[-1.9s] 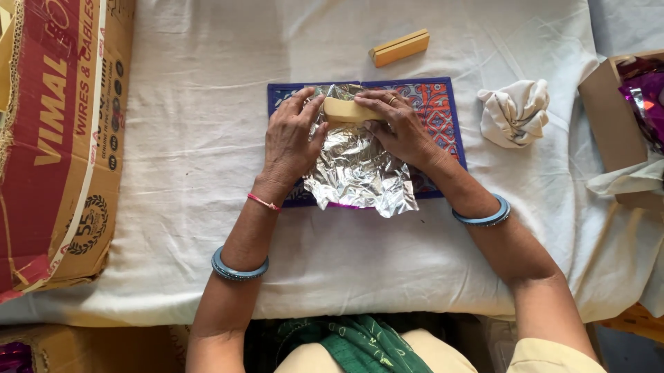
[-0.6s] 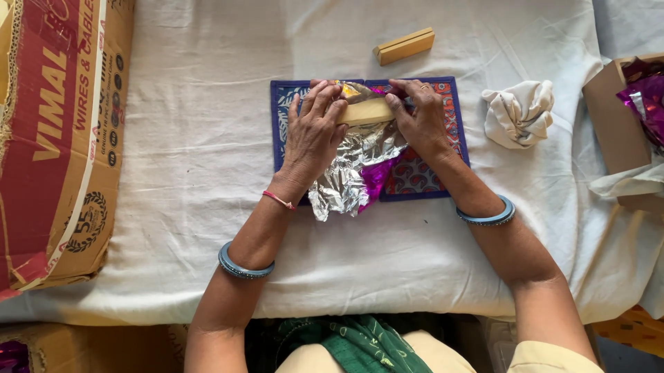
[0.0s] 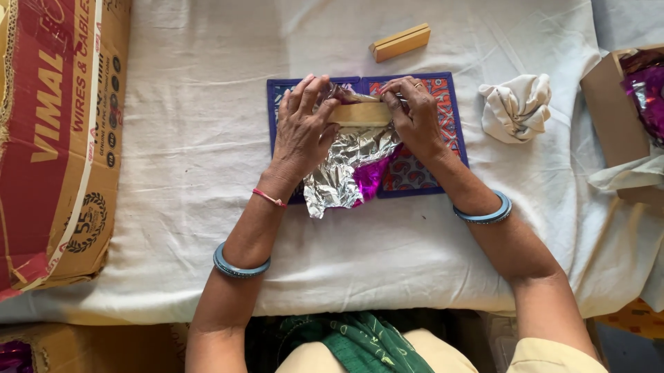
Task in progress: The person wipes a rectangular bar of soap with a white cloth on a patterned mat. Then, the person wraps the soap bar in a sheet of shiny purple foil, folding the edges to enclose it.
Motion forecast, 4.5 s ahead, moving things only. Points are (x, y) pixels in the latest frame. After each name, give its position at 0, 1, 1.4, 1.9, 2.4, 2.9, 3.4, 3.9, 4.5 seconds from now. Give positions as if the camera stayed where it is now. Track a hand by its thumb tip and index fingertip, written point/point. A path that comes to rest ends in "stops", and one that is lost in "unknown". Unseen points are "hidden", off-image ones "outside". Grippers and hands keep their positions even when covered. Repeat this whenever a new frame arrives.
pale yellow soap bar: (361, 114) (356, 115) (357, 123) (354, 129) (351, 135) (361, 134) stops
shiny purple foil wrapper: (351, 155) (354, 155) (356, 160) (361, 162) (359, 162) (361, 162) (363, 161) (359, 158) (355, 157)
left hand: (336, 132)/(337, 99) (325, 111)/(327, 96) (324, 113)/(326, 109) (320, 122)/(320, 117) (322, 123)/(320, 119) (351, 125)/(337, 116) (348, 132)/(336, 120) (341, 134)/(330, 101) (339, 138)/(336, 86)
right hand: (387, 93)/(386, 93) (384, 127)/(387, 103) (379, 135)/(382, 100) (382, 127)/(388, 118) (376, 135)/(372, 115) (378, 132)/(370, 116) (383, 119)/(383, 96) (380, 125)/(380, 99) (376, 133)/(382, 106)

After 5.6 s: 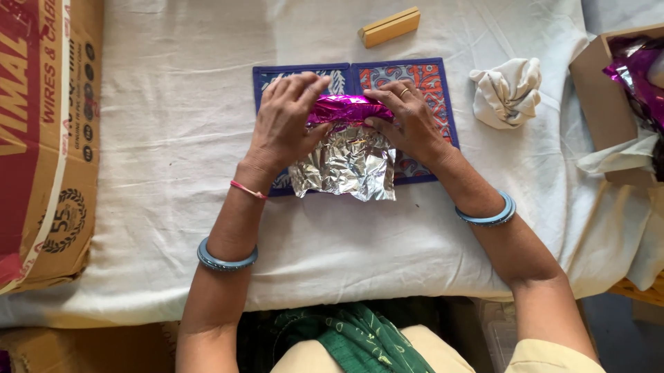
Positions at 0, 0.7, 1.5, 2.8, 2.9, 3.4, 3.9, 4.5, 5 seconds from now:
shiny purple foil wrapper: (345, 143) (344, 140) (348, 127) (344, 126) (343, 128) (344, 125) (344, 123) stops
left hand: (329, 127)/(326, 76) (319, 124)/(319, 75) (312, 115)/(316, 96) (317, 123)/(317, 92) (316, 124)/(317, 91) (316, 122)/(317, 91) (316, 114)/(313, 73) (281, 87)/(284, 83) (290, 99)/(286, 99)
right hand: (366, 122)/(366, 92) (367, 122)/(367, 91) (395, 105)/(385, 83) (367, 123)/(371, 111) (363, 122)/(368, 106) (363, 119)/(370, 95) (365, 121)/(372, 94) (371, 116)/(374, 92) (371, 116)/(375, 92)

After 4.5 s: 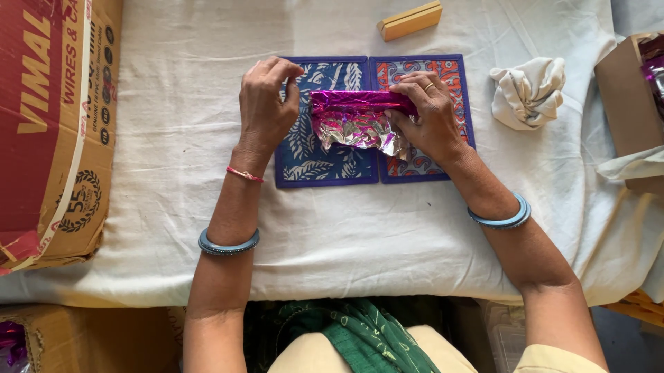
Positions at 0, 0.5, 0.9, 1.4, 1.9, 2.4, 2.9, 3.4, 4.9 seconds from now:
left hand: (299, 81)/(302, 77) (307, 94)/(303, 94) (322, 102)/(317, 97) (347, 110)/(345, 89) (343, 115)/(343, 97) (339, 118)/(340, 98) (338, 116)/(336, 85) (328, 113)/(340, 80) (331, 128)/(328, 99)
right hand: (388, 113)/(393, 89) (387, 113)/(393, 89) (389, 112)/(394, 88) (388, 113)/(394, 90) (383, 117)/(393, 104) (379, 116)/(386, 97) (374, 125)/(386, 102) (372, 127)/(384, 102) (368, 137)/(371, 104)

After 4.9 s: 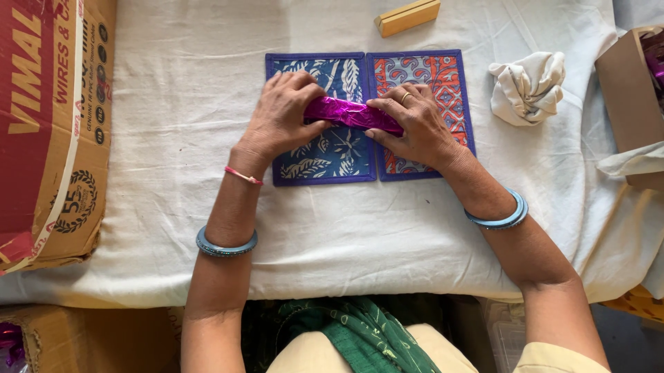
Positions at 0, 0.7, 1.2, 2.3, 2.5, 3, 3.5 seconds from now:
shiny purple foil wrapper: (353, 114) (343, 113) (363, 113) (313, 55) (294, 18) outside outside
yellow grooved block: (408, 17) (408, 17) (408, 17) (408, 17) (408, 17) (408, 17) (390, 16)
left hand: (328, 127)/(325, 99) (396, 153)/(391, 93) (371, 121)/(363, 80) (291, 71)/(268, 48) (297, 76)/(268, 48) (300, 79)/(274, 52) (292, 73)/(268, 50)
right hand: (366, 137)/(368, 103) (378, 129)/(379, 96) (368, 135)/(372, 103) (337, 72)/(343, 38) (321, 36)/(326, 5) outside (396, 26)/(403, 6)

